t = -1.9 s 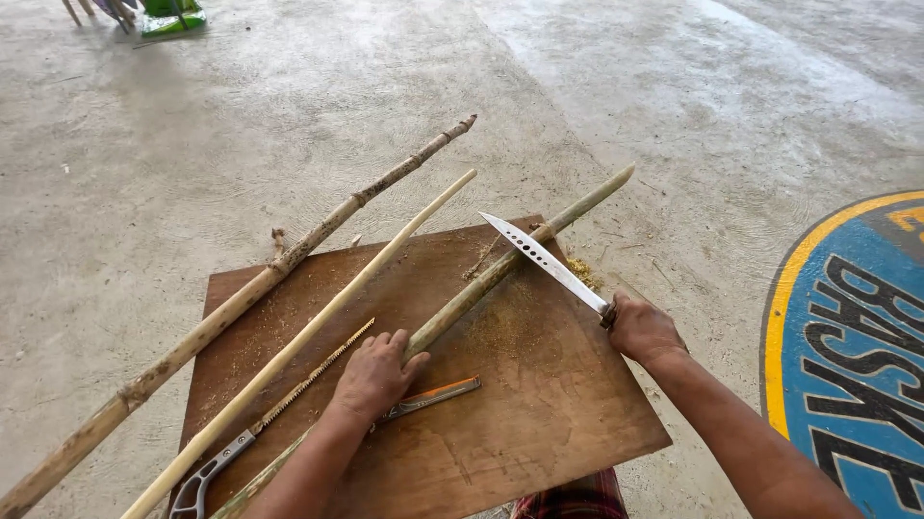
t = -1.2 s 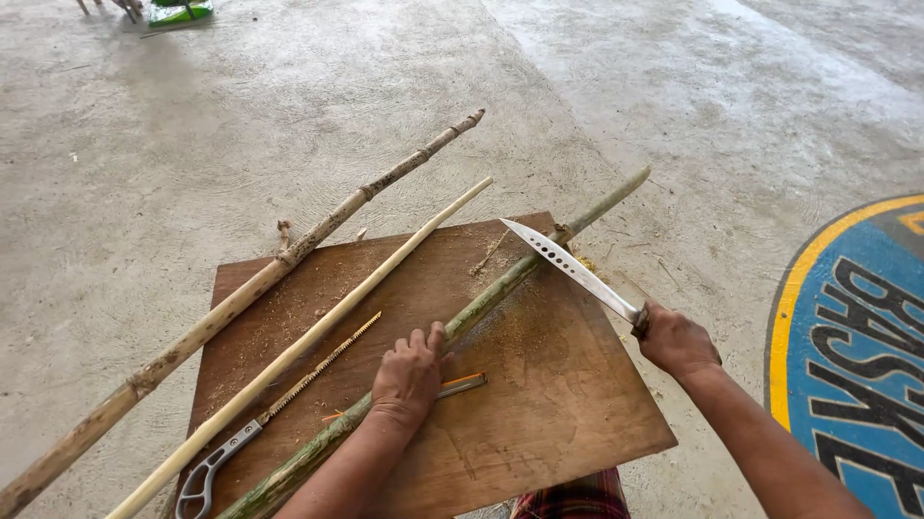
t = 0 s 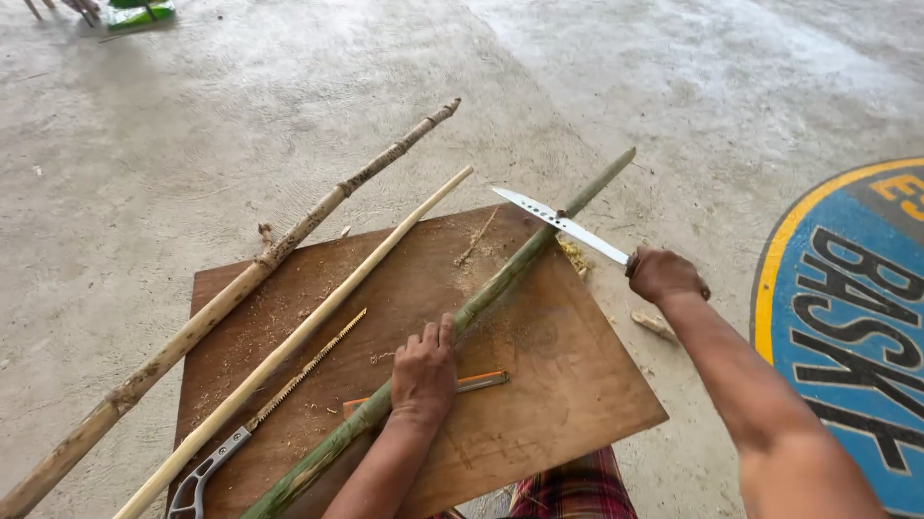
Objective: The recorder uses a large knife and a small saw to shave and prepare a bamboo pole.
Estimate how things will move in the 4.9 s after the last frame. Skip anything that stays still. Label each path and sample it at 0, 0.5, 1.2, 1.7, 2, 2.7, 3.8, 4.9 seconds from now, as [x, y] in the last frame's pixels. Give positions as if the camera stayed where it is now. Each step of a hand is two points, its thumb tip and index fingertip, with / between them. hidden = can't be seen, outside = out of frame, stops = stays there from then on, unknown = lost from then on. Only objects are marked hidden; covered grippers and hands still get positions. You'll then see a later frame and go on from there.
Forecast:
large knife with perforated blade: [595, 242] [543, 300] [609, 246] [610, 251] [614, 257] [565, 287] [623, 231] [628, 232]
green bamboo pole: [450, 332] [463, 328] [456, 331] [452, 333] [455, 331] [462, 321] [472, 329] [464, 328]
right hand: [622, 273]/[637, 278] [615, 292]/[631, 292] [639, 271]/[648, 281] [640, 276]/[652, 277] [647, 280]/[651, 281] [629, 289]/[638, 292] [619, 247]/[619, 251] [636, 249]/[628, 258]

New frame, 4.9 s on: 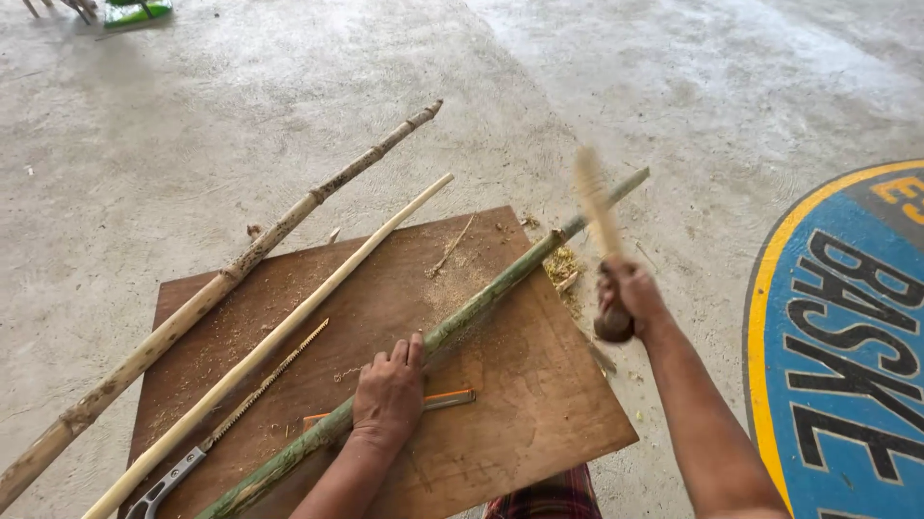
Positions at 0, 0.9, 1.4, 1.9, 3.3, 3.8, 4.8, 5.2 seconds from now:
large knife with perforated blade: [603, 241] [596, 261] [622, 249] [574, 262] [582, 246] [643, 238] [641, 240] [619, 238]
green bamboo pole: [430, 342] [429, 350] [427, 342] [422, 348] [418, 349] [412, 348] stops
right hand: [611, 258]/[604, 268] [610, 267]/[606, 279] [617, 262]/[611, 273] [576, 272]/[565, 282] [577, 261]/[572, 266] [623, 239]/[613, 248] [611, 246]/[617, 250] [592, 249]/[585, 258]

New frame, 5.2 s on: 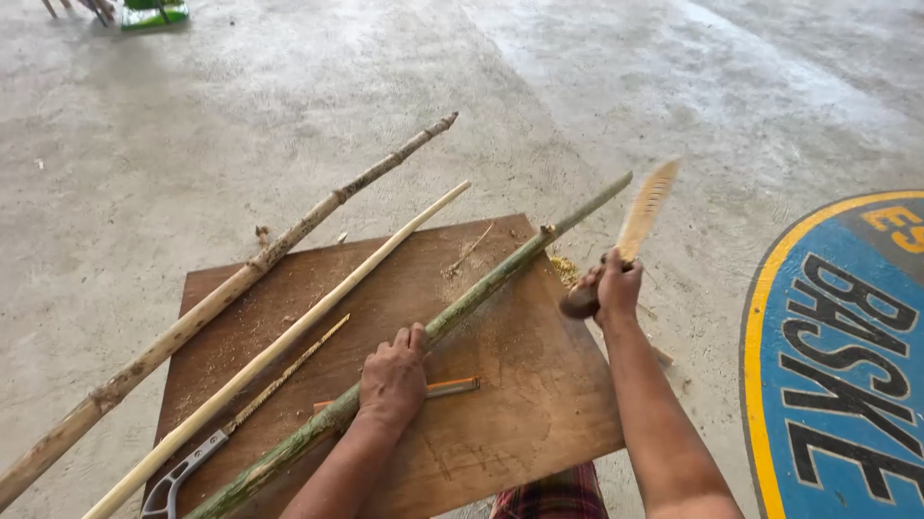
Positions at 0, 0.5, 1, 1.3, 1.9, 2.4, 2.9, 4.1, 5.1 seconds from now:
large knife with perforated blade: [628, 245] [568, 257] [599, 247] [574, 255] [569, 261] [528, 239] [555, 266] [601, 258] [577, 275]
green bamboo pole: [420, 342] [417, 340] [416, 339] [420, 337] [428, 338] [428, 338] [424, 329] [435, 323] [430, 334]
right hand: [601, 255]/[594, 263] [590, 267]/[580, 267] [585, 260]/[576, 266] [573, 269]/[568, 274] [570, 272]/[572, 280] [551, 241]/[535, 244] [588, 281]/[603, 284] [635, 279]/[642, 285] [622, 275]/[633, 284]

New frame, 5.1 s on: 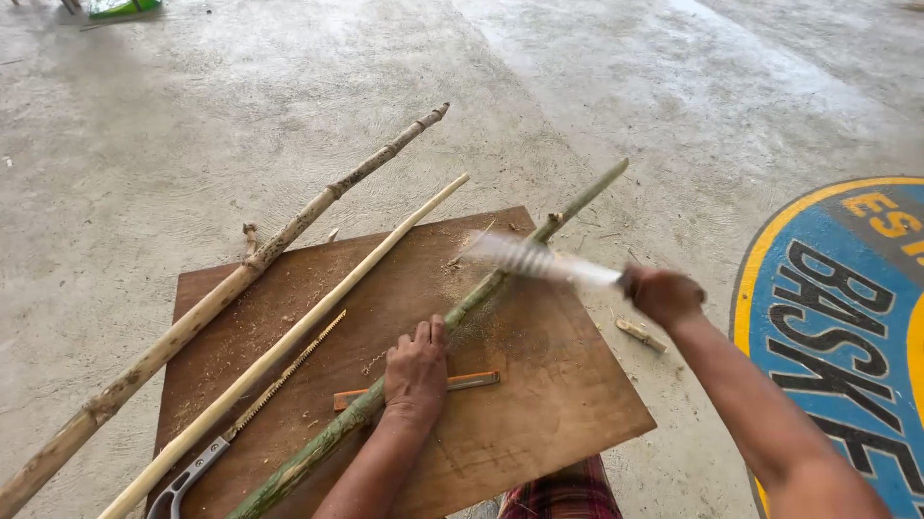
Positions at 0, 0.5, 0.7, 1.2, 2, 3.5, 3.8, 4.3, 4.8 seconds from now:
large knife with perforated blade: [580, 270] [565, 285] [580, 263] [550, 287] [631, 247] [627, 211] [567, 234] stops
right hand: [626, 267]/[636, 277] [633, 276]/[641, 276] [625, 271]/[634, 277] [608, 286]/[617, 289] [626, 294]/[635, 279] [602, 229]/[611, 231] [568, 247]/[564, 253] [559, 233]/[562, 242] [563, 238]/[563, 248]

